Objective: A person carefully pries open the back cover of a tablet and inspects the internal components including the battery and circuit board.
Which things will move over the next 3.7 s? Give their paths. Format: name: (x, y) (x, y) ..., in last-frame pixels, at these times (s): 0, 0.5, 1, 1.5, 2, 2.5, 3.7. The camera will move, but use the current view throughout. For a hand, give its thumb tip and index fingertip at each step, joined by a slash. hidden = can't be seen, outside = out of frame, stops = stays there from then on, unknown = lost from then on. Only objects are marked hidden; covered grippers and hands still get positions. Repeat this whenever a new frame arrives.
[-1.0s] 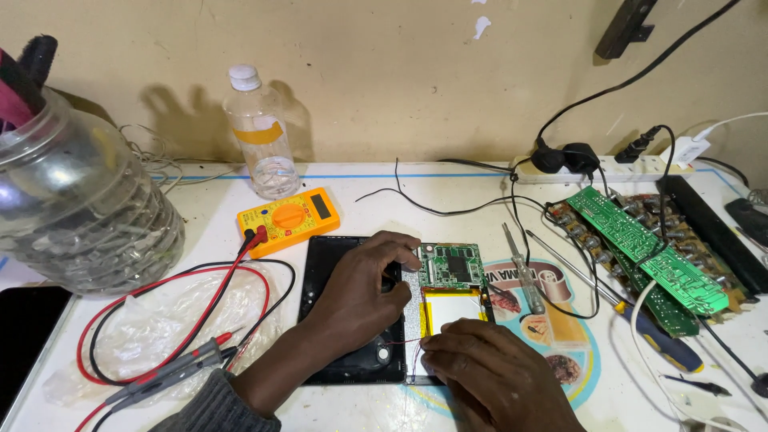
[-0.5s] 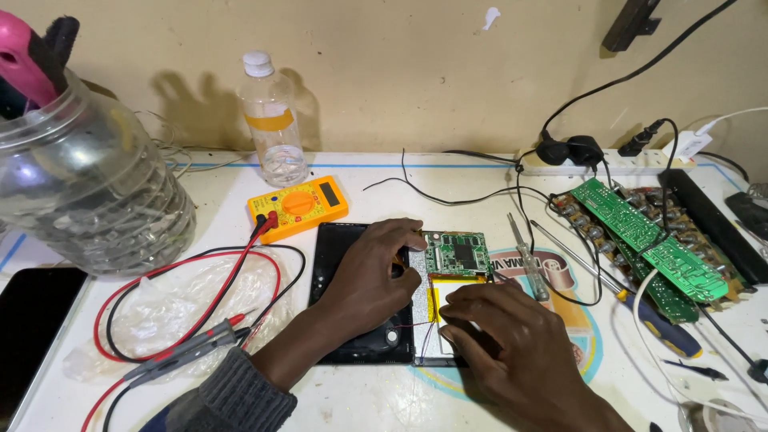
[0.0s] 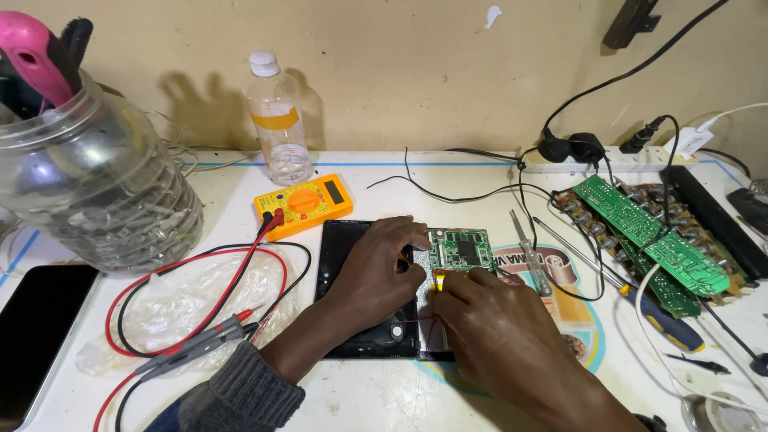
thin red and black tablet wires: (427, 324) (428, 317) (431, 316) (431, 307) (437, 319) (440, 305) (444, 311)
right hand: (454, 320)/(437, 302) (471, 324)/(443, 307) (444, 309)/(446, 309) (440, 302)/(449, 304) (443, 301)/(442, 304) (448, 257)/(454, 272) (514, 256)/(496, 244)

